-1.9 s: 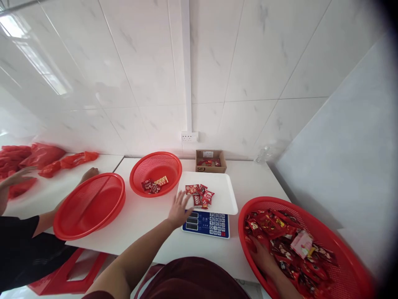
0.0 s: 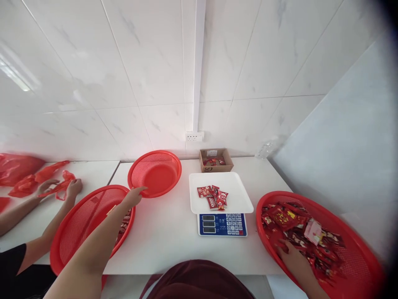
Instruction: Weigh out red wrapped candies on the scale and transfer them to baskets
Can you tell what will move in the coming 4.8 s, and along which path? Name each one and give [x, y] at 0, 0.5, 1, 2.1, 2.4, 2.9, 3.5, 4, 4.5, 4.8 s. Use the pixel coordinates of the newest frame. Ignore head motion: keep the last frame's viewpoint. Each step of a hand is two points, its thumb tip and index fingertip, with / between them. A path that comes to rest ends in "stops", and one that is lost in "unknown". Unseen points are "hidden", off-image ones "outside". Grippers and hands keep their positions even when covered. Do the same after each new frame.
small round red basket: [155, 174] [162, 182] stops
red and gold candy: [202, 192] [202, 192] [205, 191] [154, 190] stops
dark red candy with white lettering: [211, 202] [211, 202] [211, 202] [190, 185] [168, 190] [168, 190] [168, 190] hidden hidden hidden
bunch of red candies: [220, 198] [220, 198] [220, 198] [220, 198] [220, 198] [221, 197] [181, 186] [162, 190] stops
red candy with round white logo: hidden hidden hidden hidden hidden hidden hidden [274, 219] [219, 194] [219, 194]
left hand: [140, 196]/[149, 188] [183, 197]/[187, 189] [203, 194]/[209, 188] [187, 193]/[192, 185] [209, 198]/[207, 185] [228, 204]/[225, 194] [188, 186]/[184, 179] [175, 203]/[175, 197] [189, 213]/[190, 203] [190, 222]/[191, 214]
right hand: [276, 242]/[276, 241] [274, 235]/[274, 232] [258, 224]/[262, 220] [256, 224]/[259, 223] [256, 224]/[259, 223] [256, 225]/[258, 223] [257, 225]/[258, 224] [270, 214]/[267, 216] [241, 195]/[244, 191] unknown

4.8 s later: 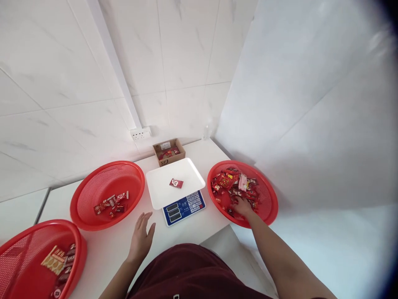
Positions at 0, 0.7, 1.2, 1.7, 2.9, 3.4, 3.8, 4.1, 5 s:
dark red candy: hidden hidden hidden hidden [183, 208] [195, 193] [188, 185] stops
orange-red candy: hidden hidden hidden hidden [154, 217] [159, 220] [162, 227] [172, 225] [181, 189]

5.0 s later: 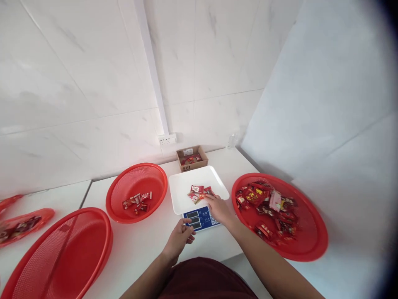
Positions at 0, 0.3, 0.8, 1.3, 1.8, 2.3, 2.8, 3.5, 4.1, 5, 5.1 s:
red candy with cream label: hidden hidden hidden hidden hidden hidden hidden [255, 220] [232, 222] [195, 224] [195, 225]
left hand: [194, 225]/[191, 222] [198, 224]/[194, 222] [203, 226]/[199, 225] [205, 227]/[200, 226] [212, 227]/[207, 225] [215, 229]/[210, 227] [209, 232]/[204, 230] [186, 238]/[185, 236] [216, 234]/[217, 238] [193, 217]/[193, 218] [192, 216]/[193, 218]
right hand: [210, 203]/[201, 197] [247, 209]/[243, 205] [251, 215]/[246, 210] [241, 206]/[240, 200] [246, 209]/[245, 211] [242, 214]/[240, 212] [217, 191]/[216, 190] [248, 209]/[249, 205] [201, 222]/[198, 214] [248, 227]/[244, 217] [247, 225]/[244, 218]

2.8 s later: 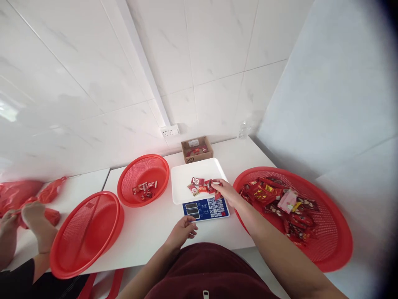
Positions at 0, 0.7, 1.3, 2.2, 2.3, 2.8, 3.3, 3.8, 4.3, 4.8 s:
red candy with cream label: hidden [250, 220] [222, 219] [182, 217] [182, 218] [177, 218] [178, 210] [182, 186] stops
left hand: [199, 225]/[196, 222] [178, 227]/[178, 225] [200, 228]/[203, 232] [183, 209]/[184, 210] [183, 208]/[184, 210] [177, 211]/[178, 210] [183, 207]/[182, 202] [199, 203]/[198, 187] [209, 196]/[210, 185] [200, 193]/[196, 178]
right hand: [214, 186]/[213, 184] [247, 207]/[249, 202] [189, 215]/[192, 207] [250, 224]/[247, 214] [249, 222]/[247, 215] unknown

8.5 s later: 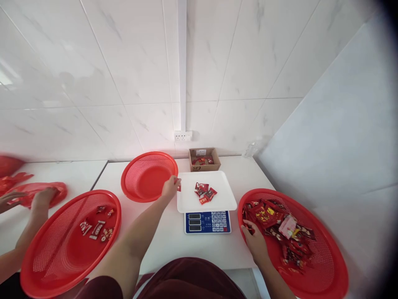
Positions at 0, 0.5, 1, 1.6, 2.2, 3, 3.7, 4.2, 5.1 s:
beige and red candy: [178, 186] [157, 192] [157, 192] [157, 192] [157, 192] hidden hidden hidden hidden
red candy with cream label: [178, 182] [148, 174] stops
small dark red candy: hidden hidden [248, 228] [248, 229] [248, 228] [233, 213] [198, 193] stops
left hand: [179, 180]/[178, 180] [192, 191]/[190, 180] [195, 191]/[196, 189] [176, 181]/[174, 172] [207, 196]/[208, 195] [163, 196]/[162, 192] [193, 224]/[193, 214] [206, 228]/[207, 219] [203, 230]/[204, 222]
right hand: [243, 225]/[243, 222] [243, 225]/[242, 221] [243, 225]/[242, 221] [243, 224]/[242, 221] [244, 224]/[242, 221] [236, 211]/[234, 206] [255, 239]/[250, 230] [267, 225]/[267, 212] [269, 252]/[269, 234]

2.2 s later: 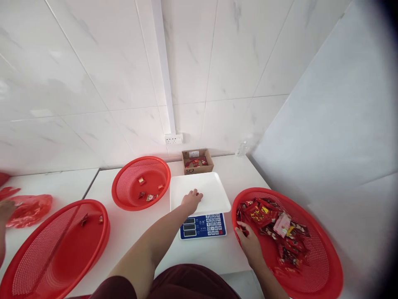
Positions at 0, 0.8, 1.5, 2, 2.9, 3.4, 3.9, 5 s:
small dark red candy: [243, 230] [227, 215] [191, 197] stops
red and white candy: hidden hidden hidden hidden hidden hidden [250, 229] [179, 232]
small orange-red candy: hidden hidden hidden hidden hidden hidden [239, 237] [201, 201]
red and black candy: hidden hidden hidden hidden hidden hidden [249, 241] [209, 212]
left hand: [200, 200]/[202, 199] [155, 203]/[154, 199] [186, 231]/[186, 220] [199, 234]/[200, 224] [196, 236]/[197, 227] [186, 235]/[188, 227] [204, 236]/[205, 226] [180, 219]/[183, 225]
right hand: [237, 227]/[236, 223] [228, 214]/[227, 209] [250, 241]/[245, 232] [261, 225]/[262, 212] [265, 254]/[265, 234] [269, 247]/[269, 239] [251, 229]/[254, 227] [203, 201]/[206, 198]

